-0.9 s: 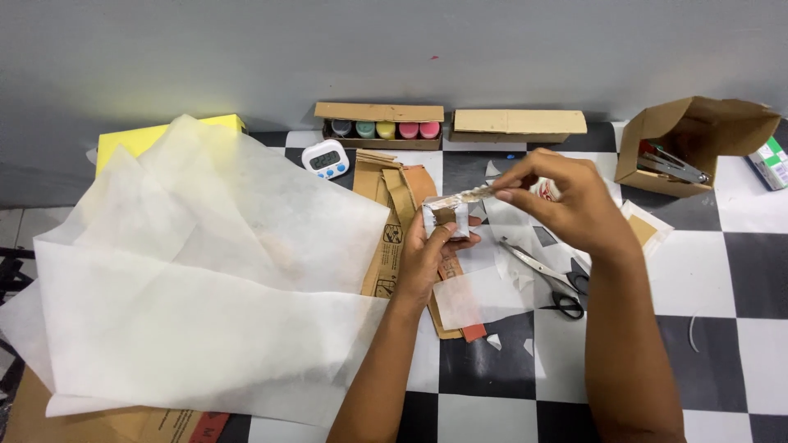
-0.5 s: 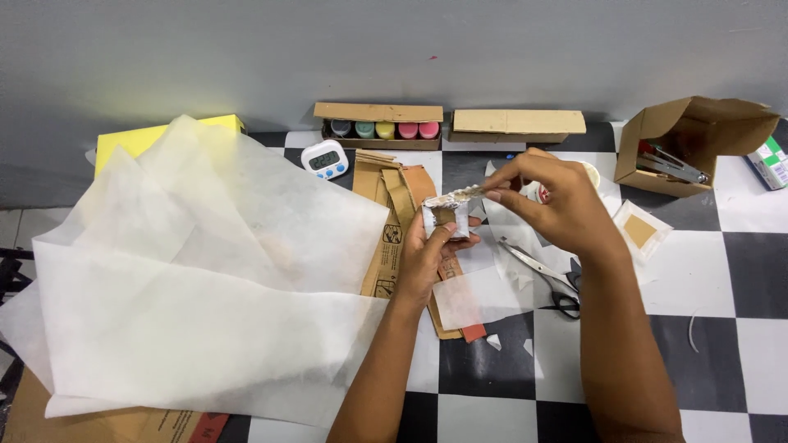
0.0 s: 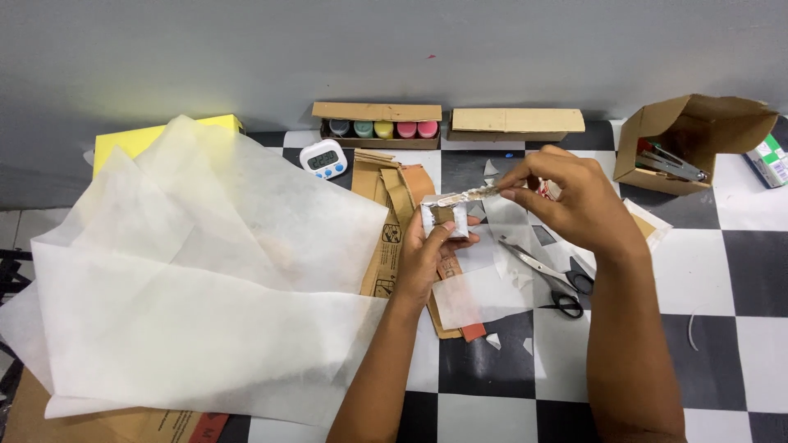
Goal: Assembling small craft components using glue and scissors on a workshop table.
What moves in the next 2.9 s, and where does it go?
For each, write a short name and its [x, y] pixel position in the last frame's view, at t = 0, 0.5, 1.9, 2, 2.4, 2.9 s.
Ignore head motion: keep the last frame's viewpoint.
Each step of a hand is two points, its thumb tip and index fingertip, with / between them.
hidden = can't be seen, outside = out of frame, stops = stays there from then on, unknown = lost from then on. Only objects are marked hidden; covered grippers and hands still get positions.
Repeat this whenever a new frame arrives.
glue-coated applicator stick: [480, 193] [489, 190] [492, 191] [496, 189] [624, 163] [586, 173]
right hand: [505, 196]/[501, 188] [513, 189]/[512, 186] [513, 189]/[513, 188] [518, 189]/[517, 185] [649, 161]/[647, 152] [583, 181]/[577, 180]

